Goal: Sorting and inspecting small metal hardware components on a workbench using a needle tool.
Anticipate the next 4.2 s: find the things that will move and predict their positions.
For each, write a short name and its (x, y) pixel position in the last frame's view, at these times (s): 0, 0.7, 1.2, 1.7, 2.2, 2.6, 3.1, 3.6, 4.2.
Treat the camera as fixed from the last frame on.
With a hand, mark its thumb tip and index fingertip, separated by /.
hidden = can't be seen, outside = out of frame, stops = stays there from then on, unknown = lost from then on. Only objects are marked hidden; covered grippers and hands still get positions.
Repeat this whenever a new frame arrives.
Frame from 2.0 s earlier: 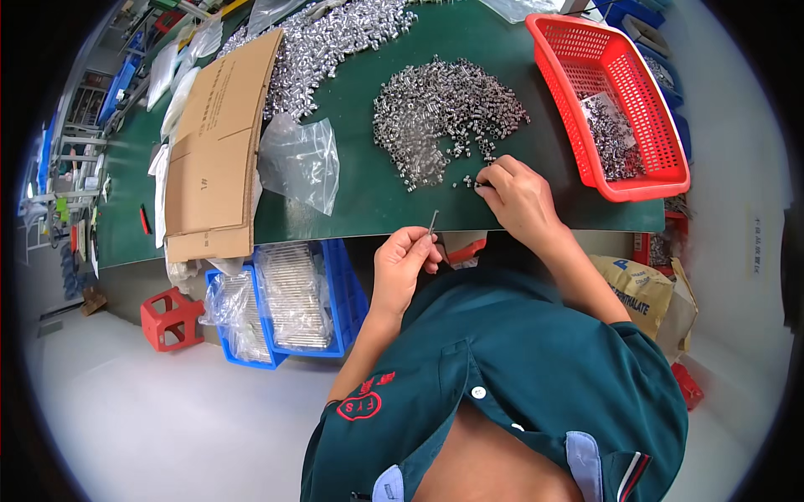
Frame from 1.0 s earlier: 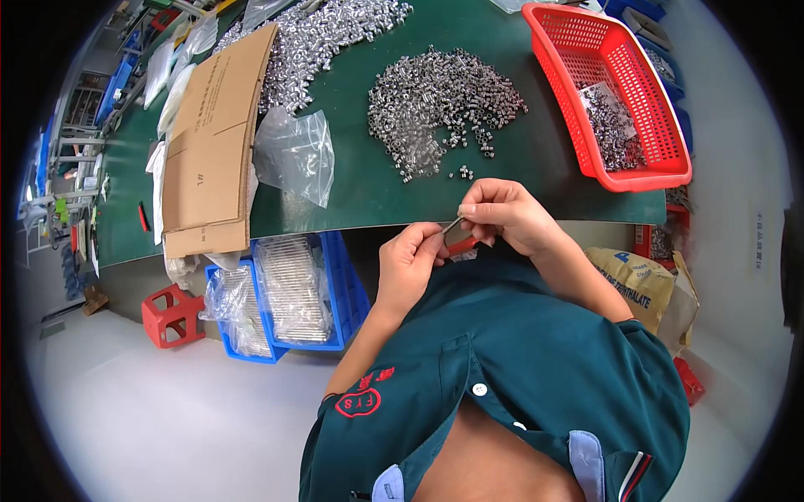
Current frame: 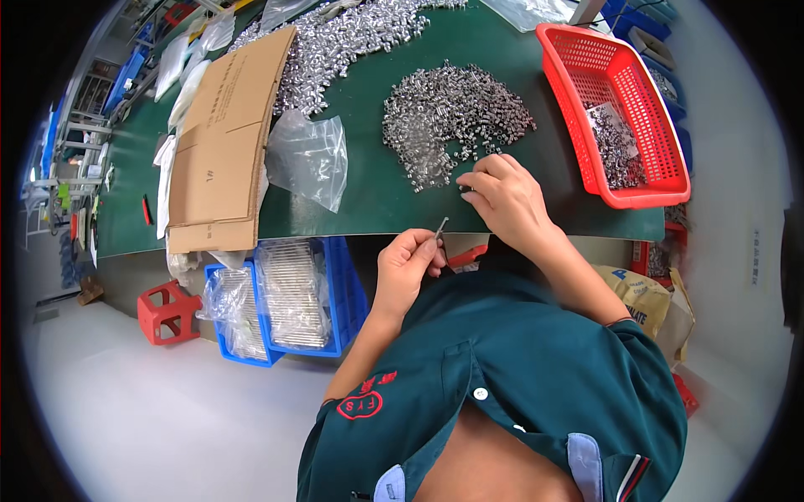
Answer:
thin metal needle tool: (440, 230) (452, 236) (464, 244) (458, 235) (453, 233) (456, 234) (460, 239) (456, 231) (451, 230)
small metal ring: hidden hidden hidden hidden (482, 190) (502, 190) (475, 230) (463, 225) hidden
left hand: (432, 241)/(440, 240) (440, 244)/(447, 244) (456, 248)/(459, 249) (448, 242)/(453, 245) (445, 241)/(449, 242) (445, 241)/(451, 242) (450, 244)/(456, 245) (448, 239)/(453, 242) (442, 238)/(448, 239)
right hand: (475, 195)/(468, 181) (474, 230)/(473, 219) (478, 247)/(479, 235) (485, 197)/(490, 185) (487, 196)/(493, 188) (505, 198)/(507, 189) (480, 229)/(481, 224) (496, 222)/(496, 206) (494, 206)/(496, 199)

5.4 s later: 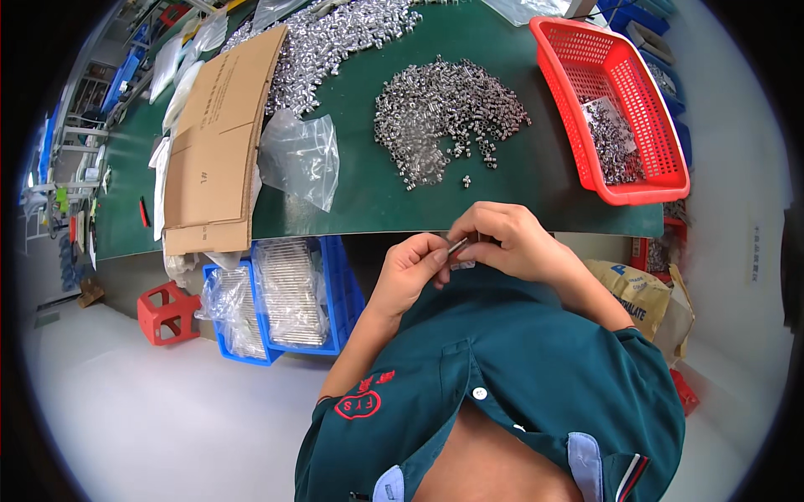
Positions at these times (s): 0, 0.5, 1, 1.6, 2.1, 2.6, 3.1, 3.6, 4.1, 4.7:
thin metal needle tool: (454, 247) (441, 233) (440, 232) (450, 236) (452, 237) (438, 229) (453, 238) (476, 231) (494, 230) (502, 212)
small metal ring: hidden hidden hidden (470, 188) (470, 188) (472, 188) (466, 230) (497, 227) (521, 230) (529, 208)
left hand: (447, 252)/(452, 255) (432, 242)/(437, 245) (432, 240)/(437, 242) (439, 241)/(445, 243) (441, 242)/(447, 246) (429, 238)/(436, 241) (442, 243)/(447, 245) (464, 231)/(466, 234) (481, 225)/(484, 234) (490, 214)/(491, 221)
right hand: (472, 250)/(463, 238) (476, 189)/(469, 176) (474, 187)/(478, 180) (465, 227)/(466, 218) (474, 230)/(473, 218) (479, 195)/(482, 186) (477, 233)/(478, 222) (501, 230)/(508, 221) (521, 231)/(528, 220) (526, 213)/(532, 206)

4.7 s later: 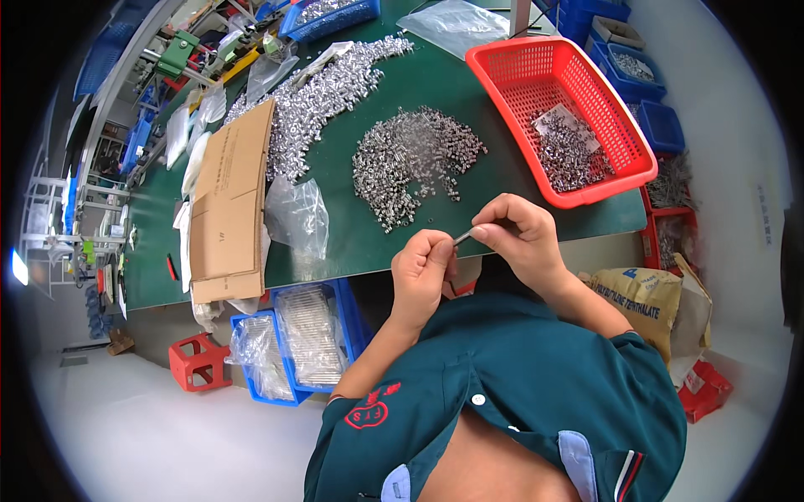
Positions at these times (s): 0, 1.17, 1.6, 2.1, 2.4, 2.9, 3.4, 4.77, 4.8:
thin metal needle tool: (460, 238) (483, 212) (549, 142) (440, 194) (399, 243) (415, 257) (429, 262) (421, 256) (420, 256)
small metal ring: (472, 230) (506, 202) hidden hidden hidden hidden hidden hidden hidden
left hand: (448, 242)/(453, 248) (464, 209)/(470, 229) (537, 134)/(528, 155) (427, 205)/(436, 212) (393, 256)/(403, 258) (413, 272)/(418, 268) (424, 273)/(430, 273) (418, 270)/(423, 271) (417, 269)/(423, 271)
right hand: (477, 235)/(481, 228) (495, 221)/(492, 203) (553, 153)/(555, 140) (563, 181)/(566, 171) (461, 221)/(456, 210) (442, 232)/(443, 226) (437, 250)/(436, 246) (461, 224)/(458, 209) (467, 216)/(464, 202)

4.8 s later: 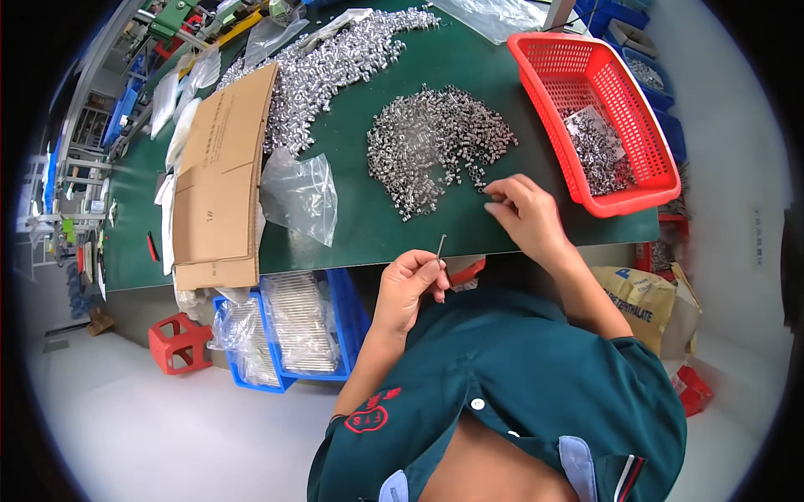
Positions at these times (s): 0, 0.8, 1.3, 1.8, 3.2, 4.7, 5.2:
thin metal needle tool: (440, 248) (438, 247) (438, 246) (443, 246) (456, 267) (451, 252) (456, 261)
right hand: (492, 210)/(490, 194) (470, 210)/(467, 198) (472, 220)/(470, 212) (481, 205)/(482, 199) (471, 257)/(475, 252) (488, 223)/(486, 216) (478, 252)/(475, 244)

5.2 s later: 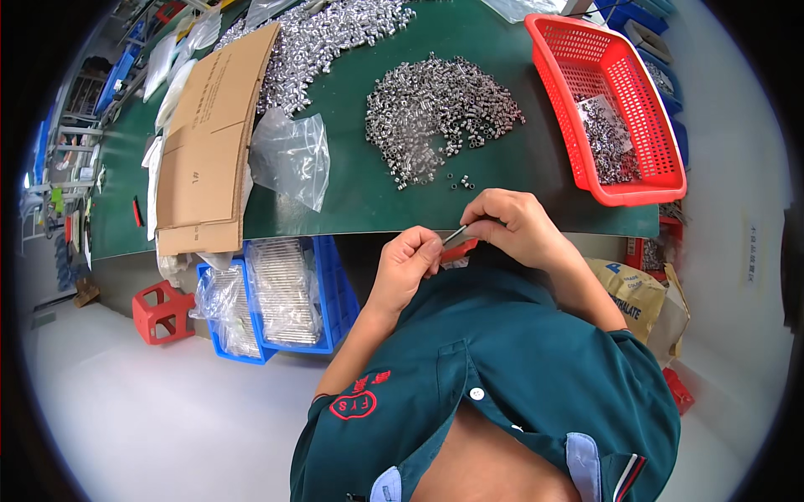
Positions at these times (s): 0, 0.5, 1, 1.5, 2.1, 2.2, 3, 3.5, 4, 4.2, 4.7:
thin metal needle tool: (451, 236) (452, 240) (450, 249) (447, 236) (454, 232) (451, 230) (443, 223) (447, 229) (443, 226) (448, 227) (435, 220)
left hand: (437, 240)/(440, 251) (438, 244)/(438, 252) (437, 249)/(439, 259) (433, 243)/(433, 252) (439, 238)/(441, 248) (434, 235)/(438, 248) (427, 230)/(432, 241) (432, 236)/(437, 247) (433, 236)/(433, 244) (433, 235)/(435, 245) (421, 230)/(428, 241)
right hand: (475, 228)/(473, 219) (477, 231)/(477, 223) (476, 240)/(472, 232) (468, 230)/(468, 221) (457, 241)/(455, 232) (458, 242)/(454, 229) (476, 203)/(478, 198) (464, 220)/(462, 216) (461, 220)/(459, 215) (453, 236)/(451, 229) (476, 190)/(483, 181)

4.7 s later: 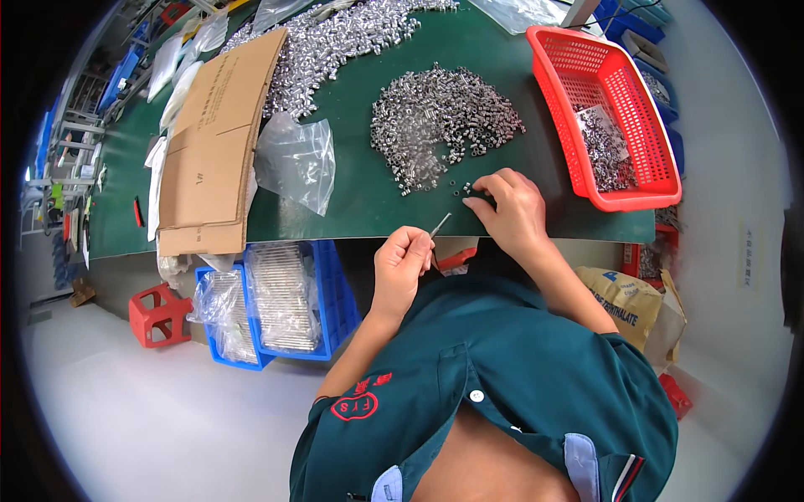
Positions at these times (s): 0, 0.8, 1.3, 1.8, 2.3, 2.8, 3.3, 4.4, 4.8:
thin metal needle tool: (438, 226) (448, 231) (451, 236) (449, 238) (449, 238) (437, 230) (449, 248) (436, 230) (442, 227)
left hand: (424, 235)/(431, 246) (435, 239)/(439, 248) (437, 243)/(441, 252) (436, 242)/(441, 254) (438, 244)/(438, 251) (424, 236)/(429, 248) (434, 242)/(435, 262) (420, 237)/(425, 250) (426, 233)/(430, 246)
right hand: (478, 197)/(485, 188) (471, 220)/(468, 208) (470, 228)/(465, 221) (464, 230)/(463, 223) (466, 231)/(465, 225) (459, 222)/(459, 217) (466, 244)/(467, 237) (478, 191)/(474, 183) (487, 192)/(489, 186)

